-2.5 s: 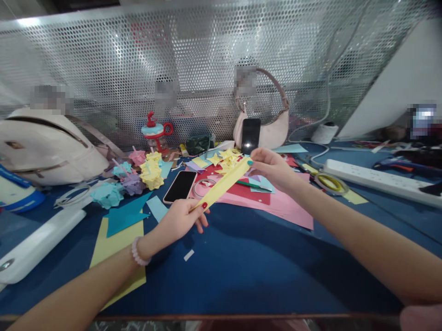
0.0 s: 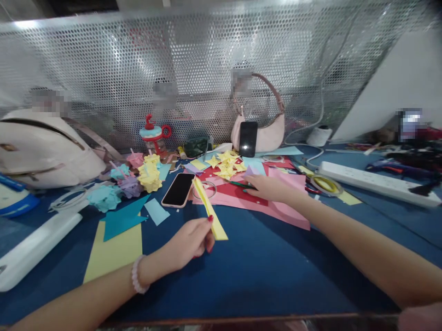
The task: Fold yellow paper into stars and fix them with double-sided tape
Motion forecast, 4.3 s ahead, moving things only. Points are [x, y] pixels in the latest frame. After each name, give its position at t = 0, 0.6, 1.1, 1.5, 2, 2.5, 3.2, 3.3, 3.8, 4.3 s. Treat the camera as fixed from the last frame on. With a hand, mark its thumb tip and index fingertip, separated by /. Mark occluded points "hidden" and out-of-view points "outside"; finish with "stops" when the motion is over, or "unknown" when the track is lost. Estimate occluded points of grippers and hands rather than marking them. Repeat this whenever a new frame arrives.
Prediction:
long yellow paper strip: [210, 210] [212, 213] [213, 215] [215, 216] [215, 216] [217, 219] [220, 230] stops
green craft knife: [244, 186] [252, 240] [253, 266] [252, 257] [252, 255] [263, 252] [251, 293] [250, 291] [246, 279] [246, 273]
right hand: [246, 189]/[245, 187] [276, 252]/[253, 248] [277, 284]/[253, 275] [276, 277]/[252, 265] [282, 277]/[250, 257] [296, 268]/[263, 254] [286, 316]/[257, 301] [286, 314]/[255, 298] [278, 304]/[248, 286] [278, 298]/[247, 276]

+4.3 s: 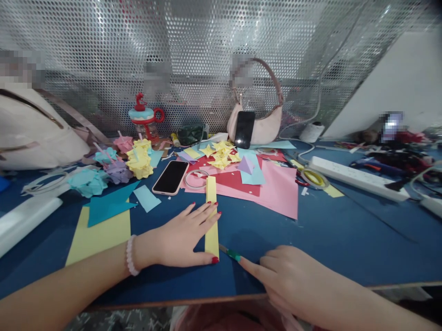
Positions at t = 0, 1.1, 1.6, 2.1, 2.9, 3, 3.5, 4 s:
long yellow paper strip: [211, 218] [213, 230] [213, 231] [213, 230] [213, 244] stops
green craft knife: [237, 257] [235, 249] [233, 241] [229, 220] [235, 231] [234, 229] [233, 220] [233, 210]
left hand: [218, 262]/[222, 216] [218, 259]/[222, 221] [216, 260]/[220, 219] [214, 257]/[219, 219] [217, 230]/[225, 208] [217, 231]/[224, 207] stops
right hand: [265, 279]/[237, 260] [260, 271]/[235, 253] [259, 264]/[233, 244] [245, 233]/[228, 220] [251, 246]/[230, 230] [249, 243]/[231, 228] [247, 233]/[231, 221] [244, 221]/[232, 210]

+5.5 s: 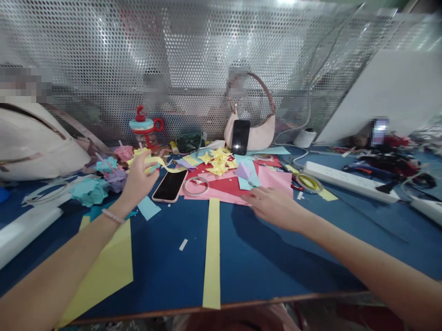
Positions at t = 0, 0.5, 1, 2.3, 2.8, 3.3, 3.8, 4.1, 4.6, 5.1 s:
long yellow paper strip: [213, 250] [213, 250] [213, 250] [210, 231] [200, 253] [200, 249] [208, 240] [207, 231] [208, 221] [209, 242]
green craft knife: [255, 187] [271, 199] stops
left hand: [158, 170]/[154, 154] [184, 197]/[193, 190] [208, 264]/[222, 244] [220, 250]/[218, 255] [217, 224]/[216, 233] [214, 224]/[213, 228] [211, 228]/[212, 236] [202, 228]/[204, 220] [200, 216]/[204, 212] [198, 240]/[215, 247]

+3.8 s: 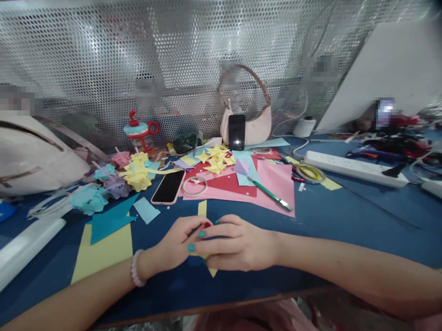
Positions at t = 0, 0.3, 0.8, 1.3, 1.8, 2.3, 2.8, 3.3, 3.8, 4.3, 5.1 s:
long yellow paper strip: [206, 241] [204, 232] [206, 221] [207, 243] [216, 248] [213, 237] [211, 226] [211, 222] stops
left hand: [207, 228]/[208, 236] [199, 229]/[201, 221] [197, 217]/[201, 212] [195, 242]/[212, 248] [204, 247]/[207, 248] [207, 243]/[209, 245] [208, 238]/[209, 236] [208, 236]/[208, 239] [206, 232]/[206, 235] stops
right hand: [215, 262]/[211, 263] [219, 232]/[215, 238] [222, 222]/[214, 214] [230, 232]/[216, 243] [222, 247]/[216, 242] [228, 245]/[222, 244] [216, 230]/[214, 235] [215, 236]/[212, 239] [219, 230]/[212, 232] [215, 235]/[211, 237] [215, 228]/[210, 232]

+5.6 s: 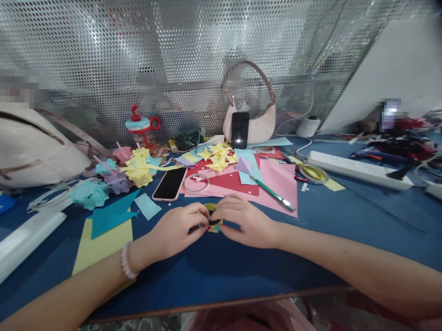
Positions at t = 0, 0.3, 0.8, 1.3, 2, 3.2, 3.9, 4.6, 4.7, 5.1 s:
long yellow paper strip: [213, 216] [213, 216] [211, 215] [212, 216] [211, 217] [209, 214] [206, 207] [219, 220] [217, 222] [216, 230]
yellow paper star: hidden hidden hidden hidden hidden [219, 148] [226, 140] [216, 239] stops
left hand: [206, 227]/[207, 230] [204, 223]/[205, 228] [204, 224]/[205, 227] [204, 225]/[205, 227] [204, 228]/[207, 229] [204, 226]/[204, 230] [200, 219]/[202, 222] [205, 238]/[207, 241] [205, 241]/[206, 244] [207, 247]/[209, 246]
right hand: [219, 223]/[211, 224] [226, 201]/[218, 201] [227, 217]/[218, 219] [223, 219]/[220, 226] [220, 224]/[216, 231] [219, 144]/[221, 141] [229, 135]/[230, 136] [222, 210]/[214, 212] [230, 208]/[219, 208] [232, 238]/[226, 240]

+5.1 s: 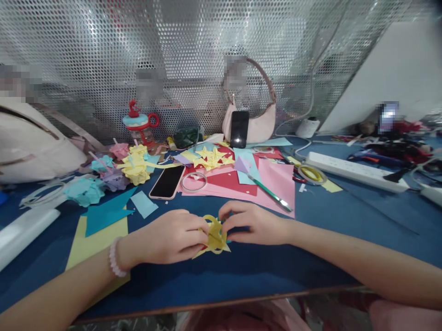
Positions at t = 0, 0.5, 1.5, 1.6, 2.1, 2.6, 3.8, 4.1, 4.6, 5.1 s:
long yellow paper strip: [213, 230] [211, 227] [211, 227] [208, 225] stops
yellow paper star: [214, 240] [211, 238] [208, 237] [206, 236] [203, 236] [203, 237] [205, 237] stops
left hand: [204, 247]/[206, 246] [201, 244]/[212, 236] [197, 237]/[207, 237] [197, 238]/[205, 237] [197, 239]/[198, 240] [196, 239]/[200, 239] [196, 239]/[199, 240] [197, 237]/[199, 241] stops
right hand: [229, 238]/[223, 240] [226, 239]/[225, 242] [215, 243]/[221, 243] [212, 243]/[218, 244] [205, 248]/[209, 242] [212, 237]/[211, 238] [212, 237]/[211, 233] [213, 237]/[205, 223] [219, 234]/[206, 216] [222, 225]/[205, 218]

